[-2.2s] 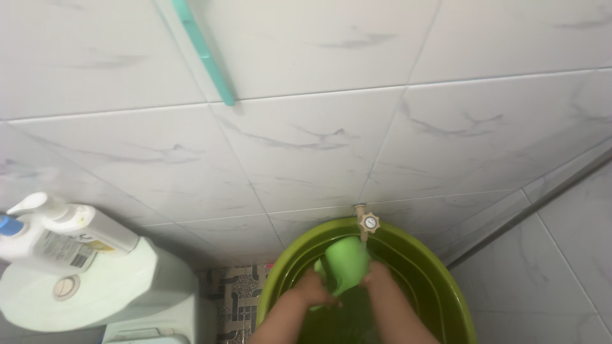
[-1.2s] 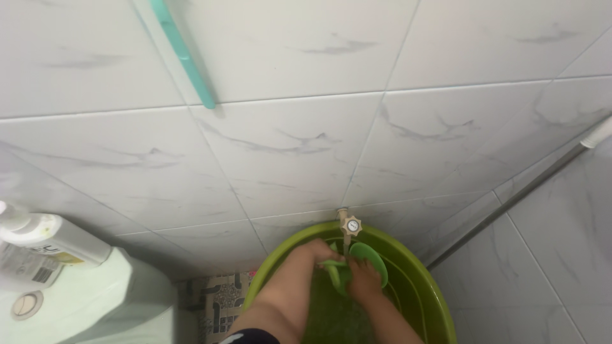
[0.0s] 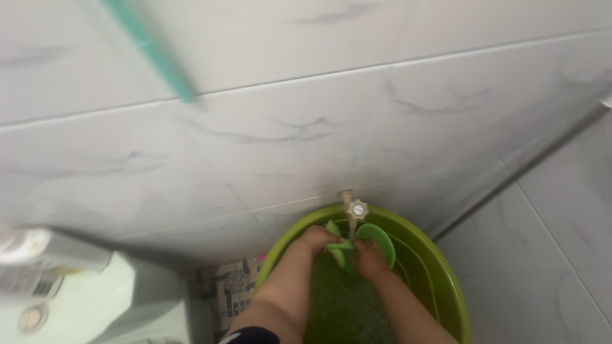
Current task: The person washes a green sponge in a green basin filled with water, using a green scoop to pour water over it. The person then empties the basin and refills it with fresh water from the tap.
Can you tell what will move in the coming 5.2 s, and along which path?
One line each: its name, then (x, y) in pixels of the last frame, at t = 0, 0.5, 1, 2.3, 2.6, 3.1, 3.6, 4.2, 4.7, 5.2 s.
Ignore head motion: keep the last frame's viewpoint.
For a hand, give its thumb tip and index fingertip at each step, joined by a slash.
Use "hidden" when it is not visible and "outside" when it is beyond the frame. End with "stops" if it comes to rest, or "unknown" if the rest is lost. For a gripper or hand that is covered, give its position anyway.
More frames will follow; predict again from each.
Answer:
green plastic scoop: (369, 248) (372, 249) (347, 273) (350, 269) (349, 268) (350, 277) (328, 272) (332, 304) (321, 326) (350, 330)
green sponge: (336, 247) (334, 240) (333, 238) (328, 250) (328, 249) (333, 264) (297, 274) (305, 309) (283, 336) outside
cream star-shaped tap knob: (358, 209) (358, 209) (358, 209) (358, 209) (358, 209) (360, 209) (360, 205) (373, 221) stops
left hand: (343, 241)/(338, 240) (338, 233)/(335, 234) (339, 226)/(332, 229) (333, 223)/(329, 225) (331, 222)/(326, 225) (334, 238)/(330, 239) (288, 248)/(289, 250) (293, 277)/(292, 277) (265, 307)/(278, 305) (286, 321)/(295, 317)
right hand: (352, 259)/(355, 240) (341, 249)/(337, 234) (344, 249)/(345, 236) (337, 252)/(336, 239) (337, 230)/(337, 227) (347, 214)/(340, 203) (339, 207)/(348, 194) (335, 331)/(330, 298) (351, 337)/(346, 333) (380, 339)/(381, 312)

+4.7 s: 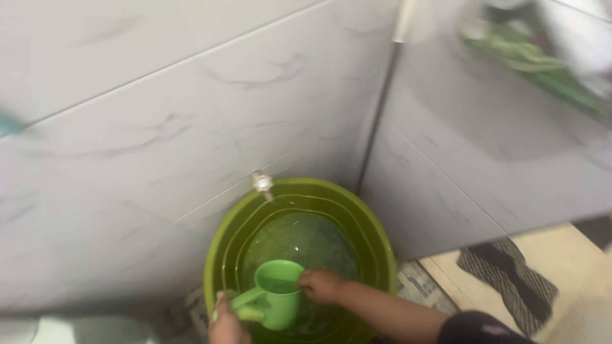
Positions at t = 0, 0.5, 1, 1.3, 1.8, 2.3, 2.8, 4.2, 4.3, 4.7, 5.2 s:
green plastic scoop: (278, 291) (297, 281) (313, 281) (320, 278) (332, 251) (303, 246) (273, 245) (292, 230) (290, 231) (282, 237) (336, 266)
green sponge: (246, 312) (262, 308) (293, 313) (307, 320) (321, 321) (281, 273) (274, 267) (287, 266) (286, 266) (278, 266) (263, 277)
left hand: (220, 293)/(235, 289) (237, 294)/(248, 290) (278, 310)/(279, 304) (296, 319)/(285, 309) (321, 322)/(307, 305) (266, 263)/(271, 260) (264, 258)/(255, 251) (272, 250)/(267, 253) (278, 253)/(267, 249) (268, 247)/(281, 252) (267, 269)/(260, 275)
right hand: (309, 291)/(304, 289) (325, 278)/(320, 257) (322, 270)/(322, 271) (315, 287)/(314, 304) (328, 268)/(324, 260) (347, 273)/(328, 230) (319, 276)/(291, 242) (337, 268)/(309, 237) (339, 267)/(308, 238) (336, 272)/(305, 248) (357, 286)/(356, 254)

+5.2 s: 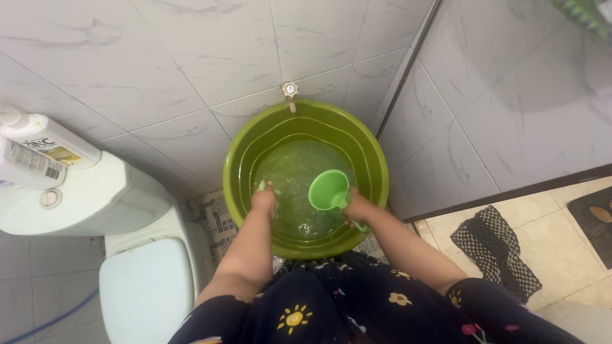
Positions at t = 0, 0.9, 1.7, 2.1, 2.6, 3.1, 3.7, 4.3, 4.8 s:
green plastic scoop: (330, 191) (341, 144) (343, 166) (303, 167) (286, 166) (265, 177) (281, 182) (295, 179) (202, 197)
green sponge: (265, 189) (280, 203) (290, 204) (310, 220) (312, 211) (330, 186) (322, 186) (308, 189) (213, 196)
left hand: (270, 182)/(263, 189) (276, 184)/(274, 189) (283, 177)/(278, 182) (313, 189)/(321, 197) (299, 186)/(311, 188) (274, 199)/(281, 196) (293, 209)/(294, 209) (303, 213)/(299, 214) (214, 218)/(228, 229)
right hand: (344, 210)/(351, 187) (348, 189)/(350, 177) (348, 206)/(350, 194) (314, 216)/(316, 206) (323, 210)/(322, 204) (338, 188)/(339, 182) (333, 192)/(336, 185) (317, 187)/(322, 175) (342, 210)/(344, 198)

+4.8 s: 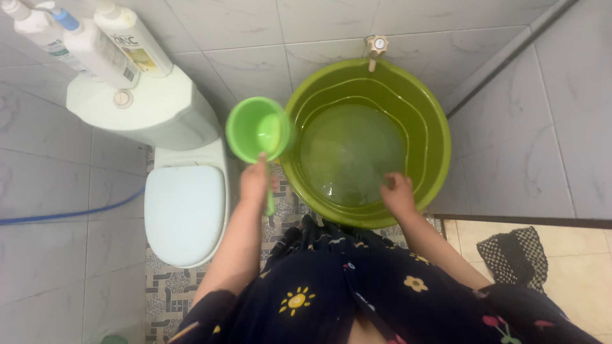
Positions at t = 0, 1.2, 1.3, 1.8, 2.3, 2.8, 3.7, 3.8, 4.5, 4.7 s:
green plastic scoop: (259, 131) (168, 221) (171, 216) (185, 206) stops
green sponge: (270, 133) (173, 217) (177, 212) (189, 207) stops
large olive-green basin: (363, 144) (363, 144) (363, 144) (365, 146) (360, 145) (361, 149) (356, 153) (353, 156) (327, 161) (322, 162)
left hand: (262, 156)/(271, 171) (197, 221)/(198, 234) (195, 209)/(185, 219) (288, 139)/(277, 134) (284, 150)/(271, 151) (286, 154)/(273, 151) (291, 180)/(281, 185) (289, 182)/(285, 182) (260, 204)/(254, 201) (252, 206)/(247, 202)
right hand: (383, 187)/(388, 176) (384, 199)/(394, 184) (380, 199)/(389, 182) (342, 164)/(343, 150) (416, 134)/(422, 121) (417, 115)/(414, 91) (416, 101)/(407, 94) (413, 103)/(402, 98) (387, 117)/(371, 108) (384, 121)/(367, 110)

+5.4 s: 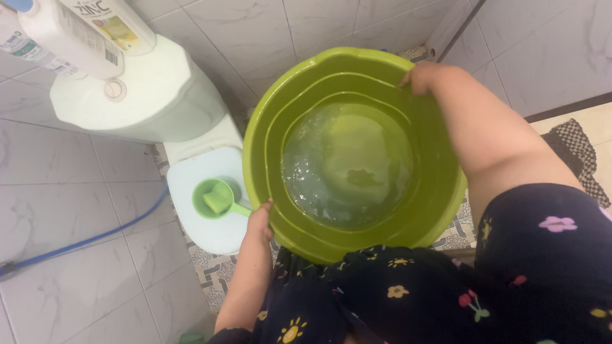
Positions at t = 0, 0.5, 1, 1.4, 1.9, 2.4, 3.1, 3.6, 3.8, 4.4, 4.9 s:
large olive-green basin: (354, 158) (364, 166) (368, 156) (368, 156) (365, 152) (357, 136) (353, 107) (357, 108) (358, 109) (381, 114) (389, 108)
left hand: (270, 198)/(273, 197) (270, 194)/(266, 201) (269, 183)/(267, 191) (281, 201)/(278, 203) (292, 211)/(285, 212) (295, 213)/(290, 209) (317, 202)/(321, 203) (333, 212)/(336, 208) (334, 210)/(337, 204) (340, 197)/(347, 193) (350, 194)/(350, 192)
right hand: (420, 98)/(401, 87) (437, 110)/(418, 103) (442, 97)/(423, 92) (443, 93)/(436, 94) (436, 90)/(446, 62) (401, 51)/(408, 27) (363, 12)/outside (367, 15)/outside (389, 43)/(361, 1) (433, 26)/outside (506, 34)/(545, 4)

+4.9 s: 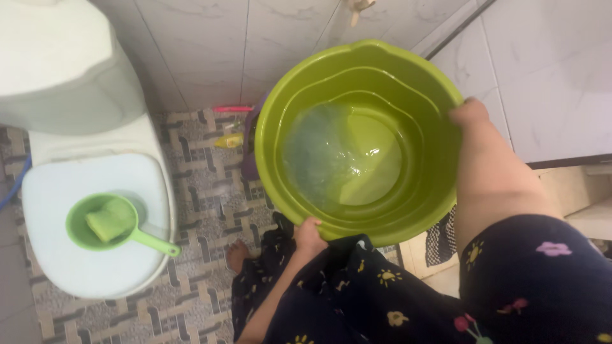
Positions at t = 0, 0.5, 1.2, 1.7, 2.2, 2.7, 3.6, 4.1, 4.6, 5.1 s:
large olive-green basin: (360, 144) (359, 139) (351, 130) (351, 127) (342, 122) (342, 123) (332, 123) (325, 122) (321, 122) (341, 115)
left hand: (316, 219)/(311, 217) (314, 213)/(320, 215) (324, 215)/(325, 217) (322, 216)/(330, 214) (288, 192)/(273, 198) (260, 165)/(241, 145) (265, 175)/(244, 161) (268, 182)/(247, 174) (269, 184)/(251, 176) (284, 188)/(260, 180)
right hand: (448, 112)/(471, 100) (441, 100)/(441, 86) (427, 77)/(428, 71) (422, 70)/(427, 67) (418, 77)/(427, 66) (413, 81)/(419, 66) (375, 63)/(367, 51) (357, 63)/(342, 50) (349, 67)/(336, 47) (374, 49)/(374, 40)

